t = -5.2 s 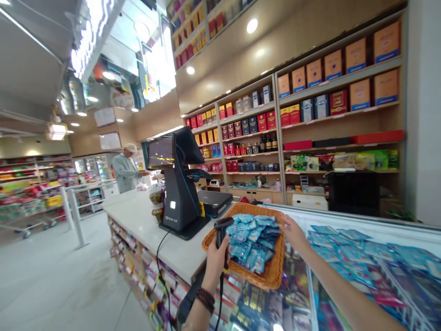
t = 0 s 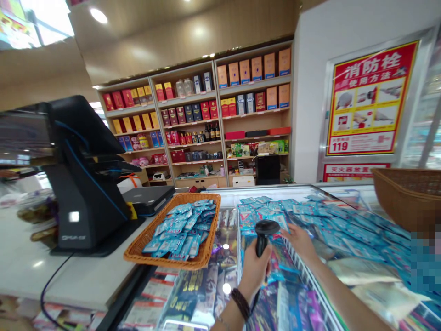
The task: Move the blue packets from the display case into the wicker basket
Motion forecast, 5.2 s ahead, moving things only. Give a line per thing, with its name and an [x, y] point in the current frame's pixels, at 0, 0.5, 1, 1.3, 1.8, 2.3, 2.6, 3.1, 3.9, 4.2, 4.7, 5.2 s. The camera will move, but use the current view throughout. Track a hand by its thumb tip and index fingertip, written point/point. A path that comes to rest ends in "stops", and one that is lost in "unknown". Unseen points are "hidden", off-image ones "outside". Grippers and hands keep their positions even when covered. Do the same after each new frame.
black barcode scanner: [265, 234] [263, 232] [208, 210] [173, 213] [171, 216] [226, 211] [244, 220] [255, 230] [255, 232] [246, 224] [180, 218] [185, 219]
blue packet: hidden [275, 221] [245, 206] [209, 203] hidden hidden hidden hidden hidden hidden hidden hidden
blue packet: hidden hidden hidden hidden hidden [270, 222] [265, 223] [266, 222] [269, 219] [268, 216] [212, 203] hidden
left hand: [276, 239]/[266, 249] [276, 239]/[265, 248] [218, 209]/[212, 221] [186, 207]/[177, 224] [184, 212]/[177, 229] [235, 213]/[228, 225] [253, 222]/[246, 234] [263, 235]/[255, 246] [264, 237]/[257, 247] [255, 228]/[248, 239] [190, 218]/[185, 233] [195, 221]/[192, 236]

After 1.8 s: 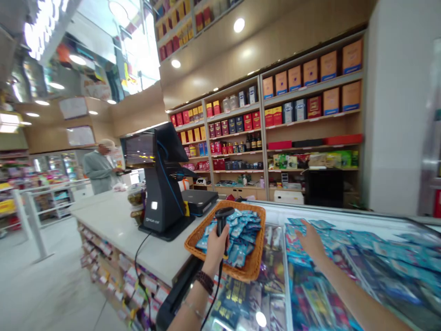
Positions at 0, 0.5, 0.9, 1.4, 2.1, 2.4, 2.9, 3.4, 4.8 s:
black barcode scanner: [223, 219] [278, 226] [299, 243] [314, 259] [316, 261] [302, 248] [231, 223] [236, 225] [309, 256]
blue packet: hidden [335, 255] [326, 254] [329, 253] [334, 251] [331, 247] [258, 215] hidden hidden
left hand: [234, 218]/[226, 233] [292, 231]/[280, 243] [313, 247]/[301, 259] [328, 268]/[314, 279] [331, 271]/[318, 281] [316, 256]/[305, 267] [241, 225]/[234, 238] [248, 229]/[241, 243] [324, 268]/[310, 276]
right hand: [293, 226]/[293, 219] [342, 267]/[335, 267] [332, 259]/[337, 259] unknown

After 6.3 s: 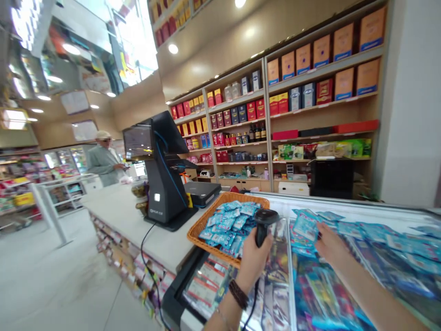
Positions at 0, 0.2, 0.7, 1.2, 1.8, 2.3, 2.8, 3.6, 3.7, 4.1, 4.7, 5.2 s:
black barcode scanner: hidden [236, 218] [242, 220] [301, 236] [276, 228] [279, 232] [294, 240] [309, 248] [309, 247] [308, 245] [248, 215] [257, 215]
blue packet: [307, 227] [272, 222] [259, 229] [259, 229] [259, 229] [259, 229] [259, 229] [259, 229] [259, 229] [259, 229] hidden hidden
blue packet: hidden hidden hidden hidden hidden [324, 248] [330, 248] [341, 246] [340, 246] [338, 243] [262, 228] [242, 226]
right hand: [310, 217]/[313, 217] [274, 213]/[277, 206] [280, 220]/[279, 211] [314, 227]/[315, 223] [310, 235]/[309, 234] [323, 255]/[333, 261] unknown

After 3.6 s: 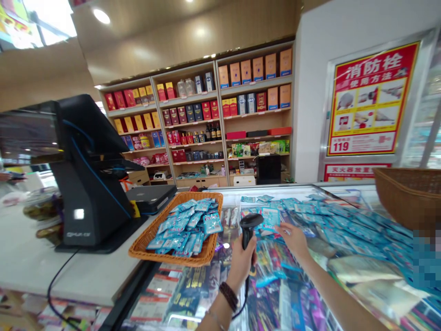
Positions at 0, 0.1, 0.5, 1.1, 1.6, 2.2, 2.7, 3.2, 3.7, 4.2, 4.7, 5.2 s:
black barcode scanner: [249, 227] [249, 227] [249, 225] [198, 211] [207, 210] [245, 219] [248, 221] [255, 224] [258, 226] [240, 216] [174, 214] [210, 211]
blue packet: [271, 220] [271, 220] [269, 218] [215, 221] [196, 224] [196, 224] [196, 224] [196, 224] [196, 224] [196, 224] [196, 224] hidden
blue packet: hidden hidden hidden hidden hidden hidden [275, 212] [278, 211] [279, 212] [269, 209] [204, 202] [196, 223]
left hand: [258, 232]/[254, 241] [258, 232]/[254, 242] [258, 233]/[253, 242] [206, 213]/[203, 228] [216, 212]/[212, 226] [253, 222]/[248, 233] [256, 224]/[251, 236] [264, 230]/[257, 240] [266, 231]/[259, 242] [249, 218]/[242, 229] [186, 209]/[178, 227] [218, 212]/[213, 226]
right hand: [273, 224]/[277, 228] [273, 224]/[277, 228] [273, 225]/[277, 229] [212, 219]/[217, 223] [224, 213]/[221, 213] [310, 206]/[317, 206] [280, 213]/[282, 217] [282, 213]/[285, 222] [282, 212]/[286, 222] [275, 209]/[280, 216] [203, 199]/[205, 204] [252, 206]/[251, 205]

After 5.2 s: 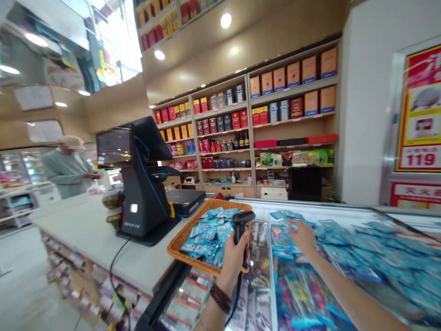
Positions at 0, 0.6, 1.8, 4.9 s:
black barcode scanner: [242, 223] [270, 242] [274, 240] [230, 222]
blue packet: hidden [337, 257] [309, 259] hidden
left hand: [250, 226]/[244, 240] [281, 244]/[274, 258] [286, 248]/[279, 258] [239, 226]/[232, 239]
right hand: [286, 224]/[286, 223] [339, 247]/[330, 242] [322, 256]/[317, 258] unknown

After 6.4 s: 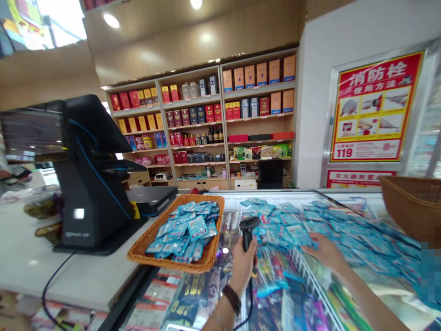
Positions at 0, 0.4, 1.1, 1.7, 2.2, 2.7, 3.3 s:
black barcode scanner: [248, 230] [253, 229] [256, 230] [254, 229] [208, 214] [173, 224] [236, 215]
blue packet: hidden [278, 217] [272, 219] [272, 220] [253, 212] hidden hidden
left hand: [258, 233]/[251, 244] [265, 234]/[255, 246] [268, 236]/[258, 248] [266, 235]/[256, 246] [220, 214]/[212, 229] [184, 224]/[176, 242] [246, 220]/[239, 233]

